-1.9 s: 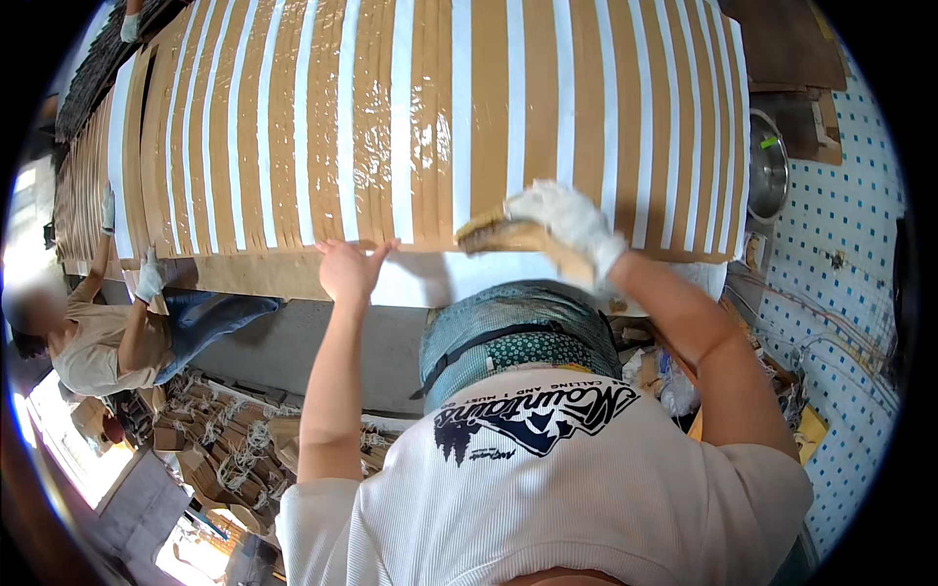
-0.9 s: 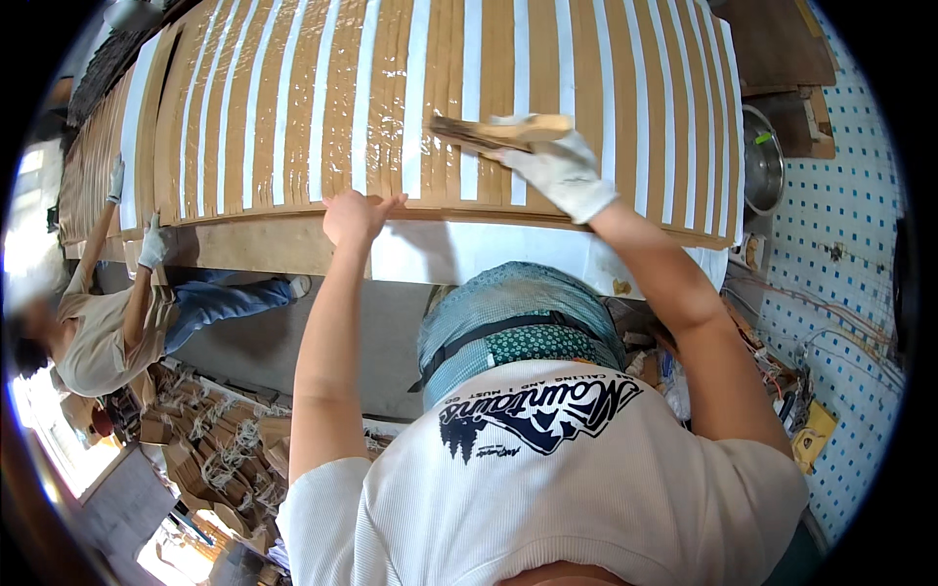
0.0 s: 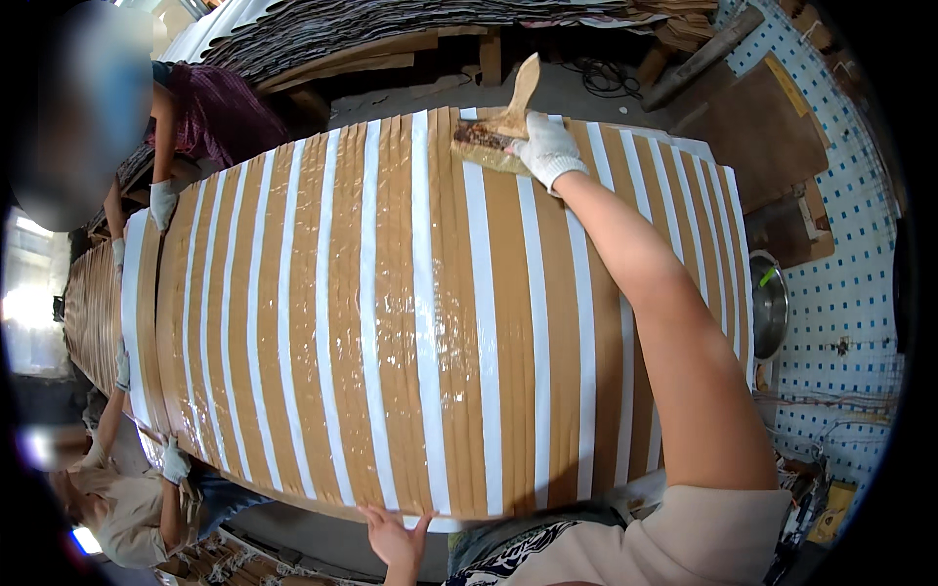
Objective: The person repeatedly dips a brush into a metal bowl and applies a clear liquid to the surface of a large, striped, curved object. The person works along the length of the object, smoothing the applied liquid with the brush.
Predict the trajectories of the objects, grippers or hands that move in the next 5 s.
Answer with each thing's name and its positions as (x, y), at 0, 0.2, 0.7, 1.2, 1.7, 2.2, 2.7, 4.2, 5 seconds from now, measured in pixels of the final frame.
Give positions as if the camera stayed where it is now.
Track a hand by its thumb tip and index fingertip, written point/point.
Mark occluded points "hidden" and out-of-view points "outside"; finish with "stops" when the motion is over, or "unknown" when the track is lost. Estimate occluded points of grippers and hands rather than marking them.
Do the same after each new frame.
wide wooden-handled brush: (498, 132) (495, 101) (452, 102) (398, 89) (343, 99) (281, 168) (577, 131) (310, 211) (642, 276)
left hand: (435, 516)/(369, 506) (431, 521)/(386, 515) (424, 518)/(373, 507) (433, 515)/(380, 508) (447, 514)/(388, 508) (448, 513)/(384, 505) (438, 514)/(371, 503) (446, 506)/(381, 498) (439, 502)/(371, 493)
right hand: (509, 147)/(528, 125) (505, 115)/(522, 95) (467, 113)/(472, 89) (413, 96)/(422, 78) (352, 112)/(362, 91) (269, 176)/(288, 165) (571, 131)/(593, 127) (303, 256)/(325, 254) (636, 269)/(653, 260)

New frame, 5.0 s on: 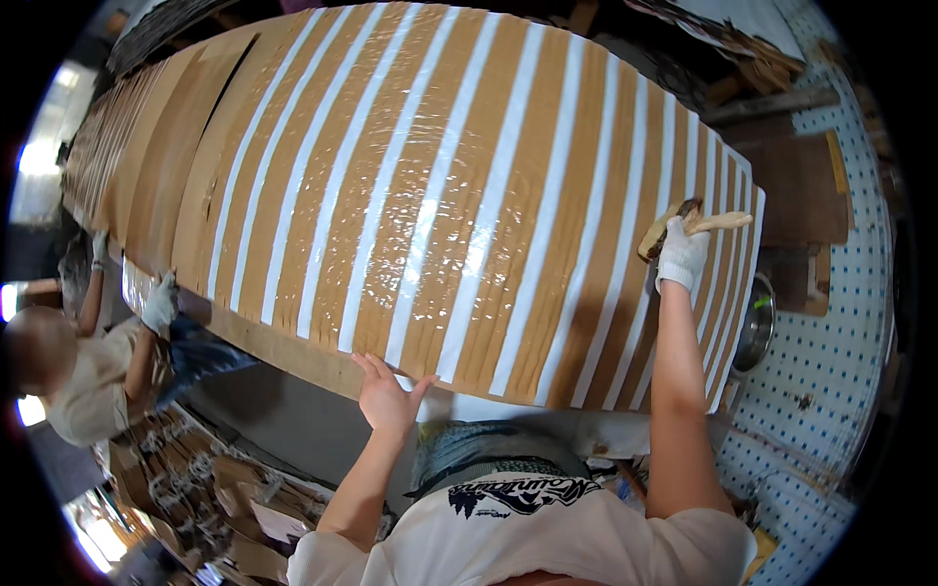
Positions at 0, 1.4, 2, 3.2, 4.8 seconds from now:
wide wooden-handled brush: (677, 227) (441, 192) (460, 298) (557, 375) (645, 75)
left hand: (433, 381)/(365, 354) (344, 351)/(317, 325) (376, 356)/(301, 322) (361, 346)/(291, 315) (364, 375)/(302, 338)
right hand: (676, 218)/(689, 219) (443, 215)/(452, 181) (463, 321)/(460, 287) (579, 381)/(572, 367) (635, 67)/(637, 72)

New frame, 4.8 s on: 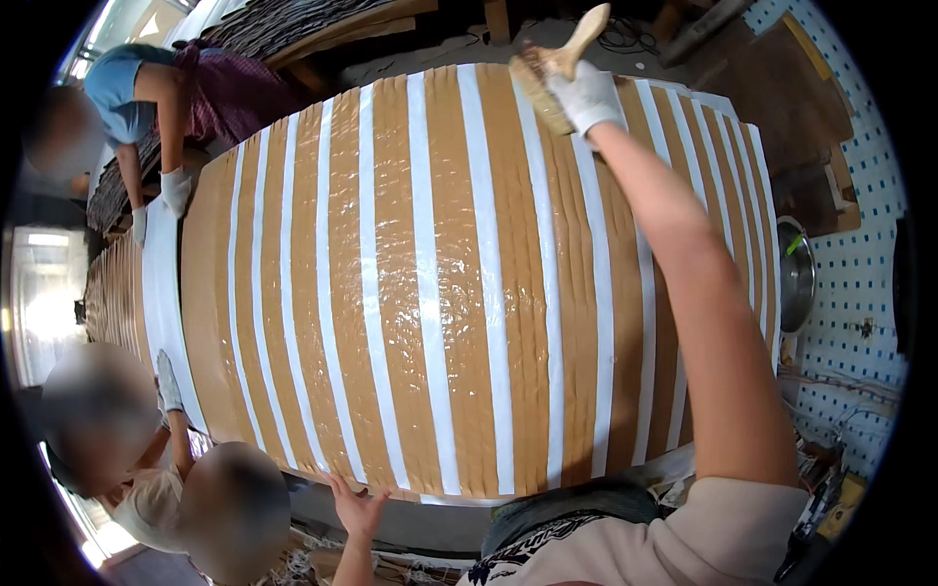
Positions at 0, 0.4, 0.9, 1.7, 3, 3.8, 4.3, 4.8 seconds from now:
wide wooden-handled brush: (550, 73) (314, 413) (518, 115) (436, 452) (555, 462) (807, 372) (807, 335) (805, 307)
left hand: (392, 489)/(330, 470) (388, 486)/(327, 468) (392, 481)/(328, 466) (394, 470)/(327, 459) (385, 467)/(326, 458) (674, 434)/(674, 413) (653, 430)/(636, 411) (661, 429)/(643, 413)
right hand: (532, 72)/(541, 73) (341, 405)/(358, 395) (524, 145)/(547, 137) (475, 445)/(451, 434) (572, 464)/(561, 452) (789, 350)/(779, 354) (782, 282)/(779, 290) (790, 294)/(784, 301)

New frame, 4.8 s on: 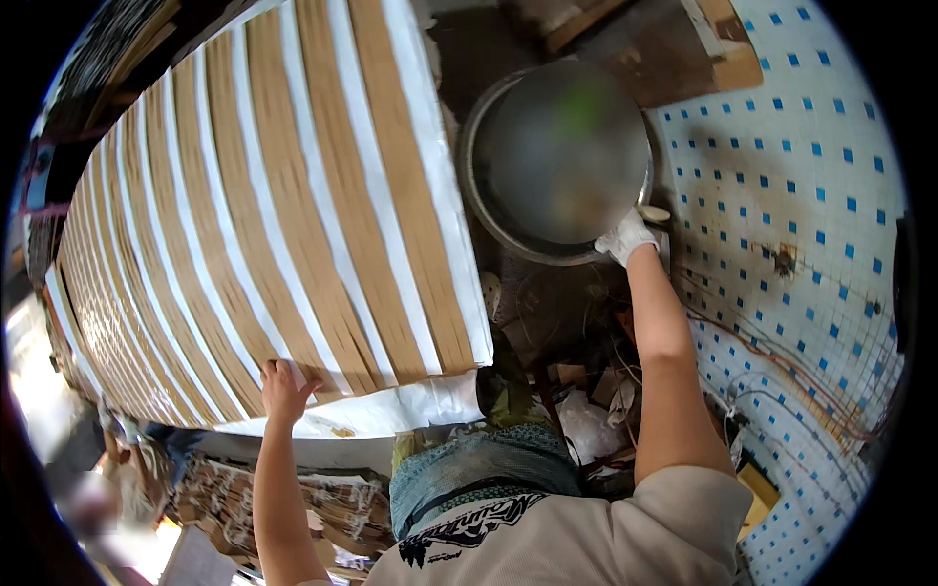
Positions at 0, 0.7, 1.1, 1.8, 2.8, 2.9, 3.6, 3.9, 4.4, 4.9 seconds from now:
wide wooden-handled brush: (645, 212) (577, 206) (261, 304) (144, 280) (202, 424) (169, 372) (204, 401) (173, 309) (164, 265) (205, 348)
left hand: (318, 389)/(287, 371) (329, 374)/(309, 364) (209, 419)/(185, 425) (219, 424)/(189, 420) (217, 421)/(187, 416) (217, 417)/(188, 413) (218, 415)/(183, 411) (217, 414)/(182, 414) (224, 420)/(186, 419) (223, 428)/(185, 423)
right hand: (608, 192)/(600, 202) (602, 184)/(584, 191) (257, 314)/(259, 279) (148, 291)/(149, 273) (196, 405)/(187, 396) (175, 383)/(169, 369) (211, 402)/(200, 388) (184, 336)/(193, 312) (173, 276)/(173, 259) (135, 124)/(137, 107)

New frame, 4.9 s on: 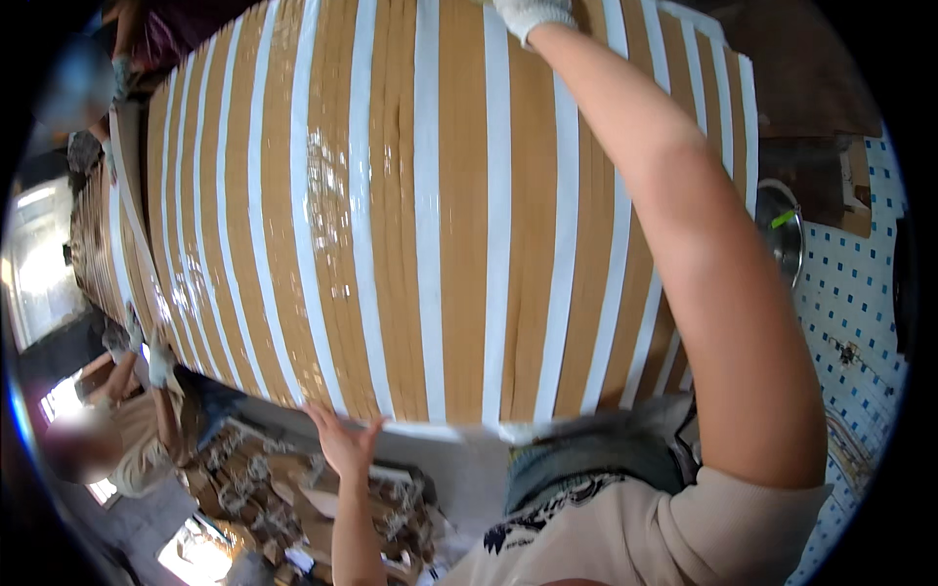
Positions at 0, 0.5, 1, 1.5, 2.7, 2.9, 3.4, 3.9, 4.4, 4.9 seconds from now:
wide wooden-handled brush: (488, 319) (493, 417) (504, 401) (528, 370) outside outside outside outside (239, 36) outside
left hand: (387, 418)/(308, 400) (385, 402)/(307, 390) (381, 396)/(303, 384) (379, 398)/(309, 384) (389, 424)/(307, 406) (388, 422)/(307, 404) (391, 423)/(309, 403) (397, 424)/(313, 405) (401, 423)/(314, 403) (392, 419)/(311, 401)
right hand: outside (521, 389)/(495, 381) (535, 388)/(517, 371) (546, 369)/(544, 342) outside outside outside outside (228, 6)/outside outside

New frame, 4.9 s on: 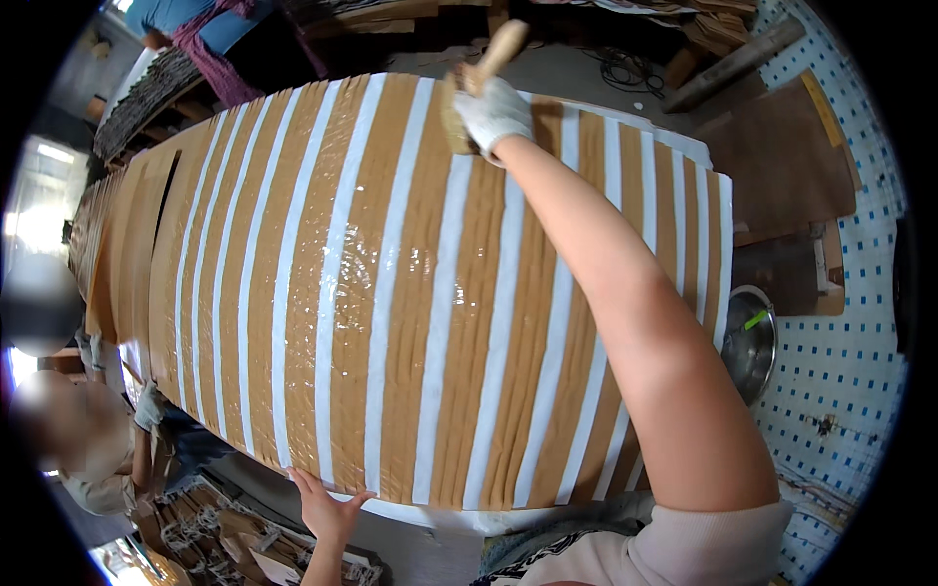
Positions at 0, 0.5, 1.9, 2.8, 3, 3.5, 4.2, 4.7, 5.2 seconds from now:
wide wooden-handled brush: (469, 91) (634, 119) (442, 107) (338, 486) (365, 415) (400, 491) (583, 114) (458, 525) (491, 448)
left hand: (373, 499)/(295, 468) (372, 494)/(295, 465) (381, 494)/(302, 466) (336, 487)/(307, 448) (327, 482)/(306, 446) (364, 480)/(297, 454) (361, 494)/(296, 466) (353, 483)/(295, 456) (355, 478)/(298, 456)
right hand: (460, 96)/(477, 94) (616, 109)/(632, 104) (447, 132)/(470, 112) (362, 471)/(346, 461) (386, 422)/(376, 407) (415, 490)/(408, 477) (558, 113)/(573, 118) (463, 494)/(480, 478) (528, 437)/(508, 425)

